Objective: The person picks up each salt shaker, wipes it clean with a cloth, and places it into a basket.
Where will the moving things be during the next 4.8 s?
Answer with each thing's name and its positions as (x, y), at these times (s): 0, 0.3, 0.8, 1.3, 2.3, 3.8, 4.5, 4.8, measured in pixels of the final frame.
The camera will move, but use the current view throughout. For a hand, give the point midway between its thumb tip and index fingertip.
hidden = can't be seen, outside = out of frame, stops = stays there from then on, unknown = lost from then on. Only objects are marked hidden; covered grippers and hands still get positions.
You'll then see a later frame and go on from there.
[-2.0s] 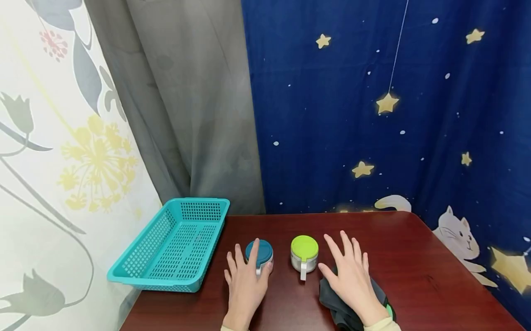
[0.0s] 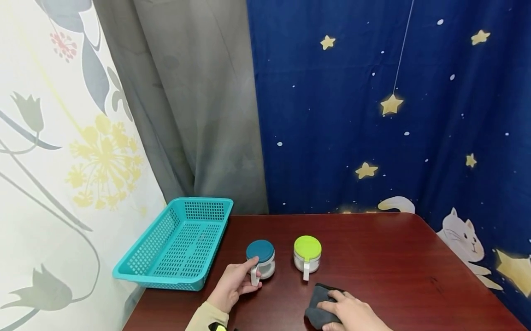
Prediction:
salt shaker with blue lid: (261, 258) (265, 258) (265, 253) (263, 246) (269, 251) (267, 253) (274, 260) (272, 261)
dark gray cloth: (323, 308) (315, 308) (291, 270) (279, 260) (288, 280) (293, 286) (299, 273) (297, 273)
left hand: (254, 266) (255, 265) (256, 262) (260, 256) (257, 261) (254, 265) (258, 271) (257, 272)
right hand: (315, 322) (311, 320) (284, 269) (274, 269) (282, 275) (286, 272) (292, 252) (290, 254)

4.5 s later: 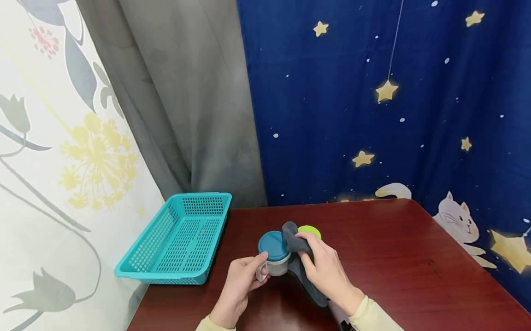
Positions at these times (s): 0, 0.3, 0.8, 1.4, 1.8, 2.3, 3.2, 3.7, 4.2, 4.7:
salt shaker with blue lid: (275, 252) (273, 253) (275, 253) (273, 255) (275, 257) (278, 260) (283, 260) (280, 260) (286, 266) (288, 269)
dark gray cloth: (300, 263) (298, 263) (304, 281) (304, 282) (304, 271) (305, 268) (313, 287) (313, 284) (316, 273) (318, 291)
right hand: (292, 243) (290, 245) (292, 256) (293, 256) (293, 247) (293, 247) (300, 258) (299, 256) (300, 247) (298, 258)

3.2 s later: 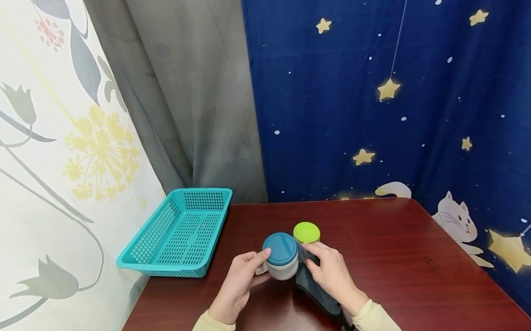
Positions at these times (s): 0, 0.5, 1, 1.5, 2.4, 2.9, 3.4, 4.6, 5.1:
salt shaker with blue lid: (281, 255) (279, 255) (284, 261) (286, 264) (291, 274) (287, 272) (291, 275) (302, 292) (296, 280)
dark gray cloth: (311, 282) (311, 279) (313, 269) (316, 286) (303, 247) (297, 244) (318, 285) (295, 262) (318, 280)
left hand: (257, 259) (257, 255) (261, 260) (262, 262) (269, 268) (268, 267) (270, 270) (283, 280) (277, 272)
right hand: (298, 254) (297, 251) (299, 242) (296, 254) (297, 244) (292, 249) (287, 260) (290, 261) (294, 256)

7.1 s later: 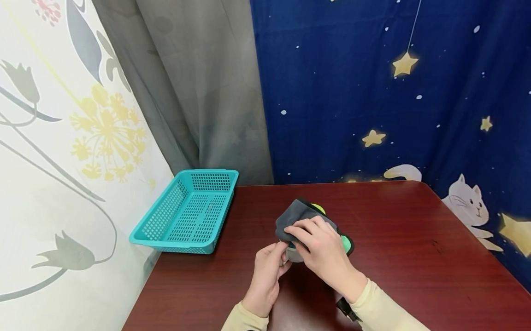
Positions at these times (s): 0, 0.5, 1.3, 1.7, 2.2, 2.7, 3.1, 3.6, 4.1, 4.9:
dark gray cloth: (302, 219) (303, 212) (298, 222) (298, 222) (300, 211) (300, 210) (299, 217) (292, 225) (293, 213) (291, 211)
right hand: (286, 237) (296, 223) (285, 234) (280, 239) (293, 220) (292, 222) (285, 231) (276, 240) (283, 221) (283, 221)

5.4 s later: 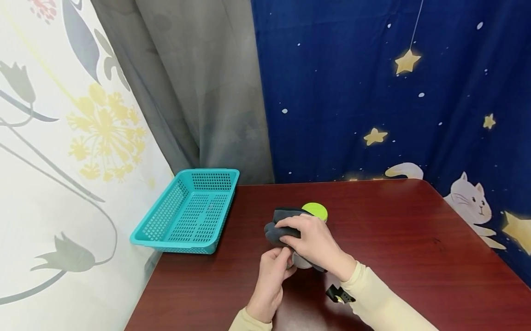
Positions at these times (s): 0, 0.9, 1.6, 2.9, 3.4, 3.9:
salt shaker with blue lid: (300, 259) (307, 248) (300, 241) (238, 189) (220, 181) (215, 184)
dark gray cloth: (285, 226) (299, 216) (317, 236) (343, 236) (345, 239) (346, 242)
left hand: (285, 256) (286, 255) (281, 247) (219, 188) (204, 181) (197, 184)
right hand: (273, 234) (290, 214) (298, 214) (342, 205) (345, 209) (347, 212)

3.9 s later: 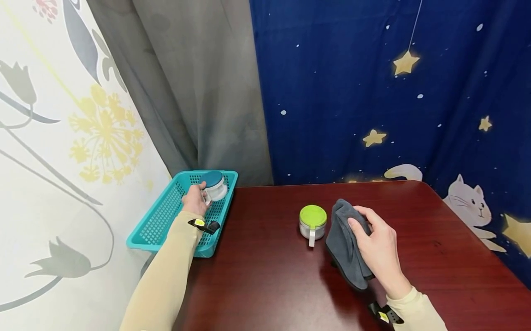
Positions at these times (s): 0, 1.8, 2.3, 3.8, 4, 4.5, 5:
salt shaker with blue lid: (214, 186) (195, 196) stops
dark gray cloth: (347, 245) (349, 244) (353, 246) (351, 256) (350, 255) (348, 259) (347, 260)
left hand: (195, 186) (172, 182) (191, 175) (303, 231) (306, 233) (310, 231) (307, 229)
right hand: (347, 214) (350, 214) (354, 215) (351, 224) (350, 225) (348, 227) (346, 228)

